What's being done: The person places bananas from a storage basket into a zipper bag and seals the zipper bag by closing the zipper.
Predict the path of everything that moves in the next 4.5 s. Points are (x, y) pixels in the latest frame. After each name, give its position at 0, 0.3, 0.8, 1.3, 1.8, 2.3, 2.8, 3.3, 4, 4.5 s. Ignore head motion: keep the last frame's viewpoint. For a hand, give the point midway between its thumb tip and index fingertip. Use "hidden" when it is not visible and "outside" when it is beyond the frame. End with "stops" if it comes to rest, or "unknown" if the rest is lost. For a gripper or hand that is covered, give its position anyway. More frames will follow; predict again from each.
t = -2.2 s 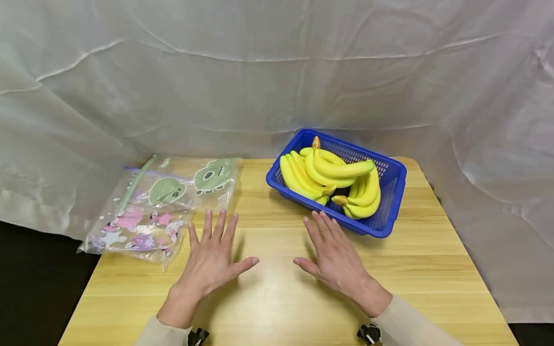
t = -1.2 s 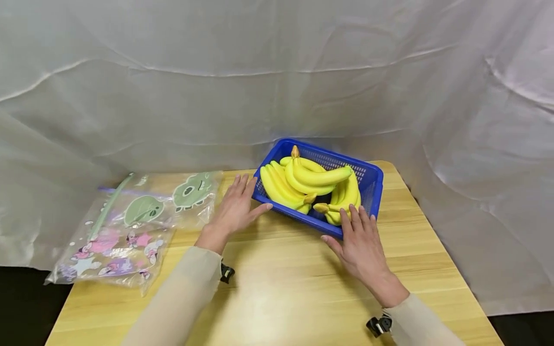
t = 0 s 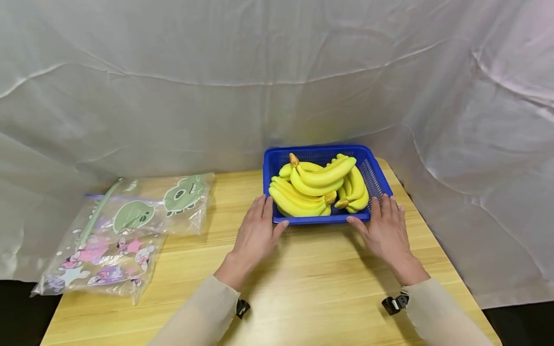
blue plastic basket: (327, 185) (333, 184) (350, 180) (358, 176) (361, 174) stops
clear zipper bag with green cartoon print: (151, 206) (151, 206) (151, 206) (151, 206) (151, 206) (151, 206) (151, 206) (154, 205) (202, 213) (247, 230)
yellow banana bunch: (319, 177) (325, 176) (341, 171) (349, 167) stops
yellow banana bunch: (296, 200) (302, 200) (323, 195) (330, 191) stops
left hand: (280, 210) (285, 209) (303, 204) (311, 199) (306, 200) (259, 195) (214, 193) (218, 205) (255, 243) (259, 278)
right hand: (365, 207) (375, 205) (374, 202) (359, 201) (342, 204) (329, 209) (323, 211) (323, 211) (319, 210) (310, 208)

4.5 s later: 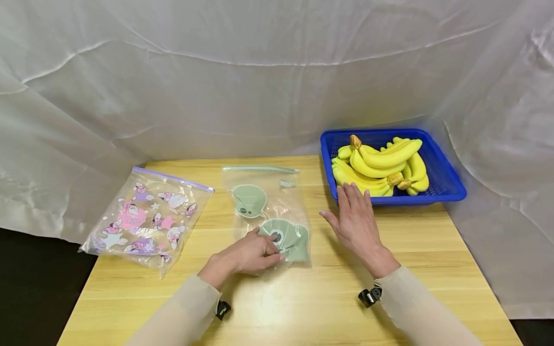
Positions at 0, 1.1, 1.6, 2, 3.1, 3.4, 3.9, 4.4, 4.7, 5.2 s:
clear zipper bag with green cartoon print: (268, 216) (269, 224) (269, 223) (265, 225) (255, 233) (252, 235) (253, 234) (250, 231) (255, 212) (291, 165)
left hand: (278, 264) (262, 248) (242, 237) (227, 221) (225, 231) (276, 233) (310, 233) (302, 227) (296, 206) (240, 186)
right hand: (333, 199) (292, 227) (294, 246) (285, 261) (297, 244) (318, 230) (323, 232) (315, 228) (310, 218) (348, 175)

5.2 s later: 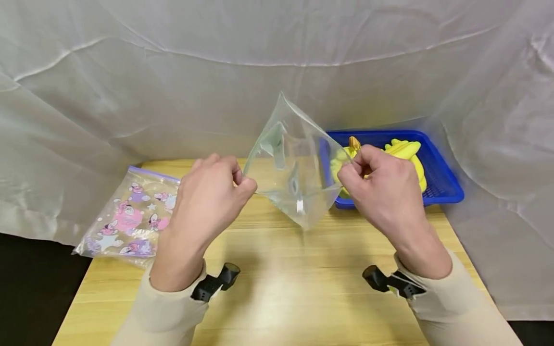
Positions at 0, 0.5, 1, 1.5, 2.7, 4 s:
clear zipper bag with green cartoon print: (294, 168) (277, 193) (279, 204) (287, 211) (286, 207) (288, 200)
left hand: (241, 189) (233, 199) (244, 197) (249, 204) (252, 201) (264, 193)
right hand: (350, 178) (323, 192) (310, 195) (315, 203) (319, 197) (322, 192)

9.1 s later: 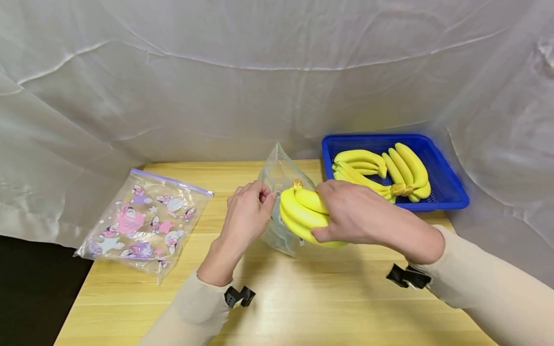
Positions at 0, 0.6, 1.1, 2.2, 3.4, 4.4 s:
clear zipper bag with green cartoon print: (281, 197) (283, 198) (289, 201) (293, 200) (285, 211) hidden
yellow banana bunch: (310, 214) (306, 217) (307, 205) (295, 200) (282, 213) hidden
left hand: (274, 198) (282, 200) (279, 203) (288, 215) (263, 207) unknown
right hand: (319, 219) (303, 217) (300, 198) (290, 186) (305, 197) unknown

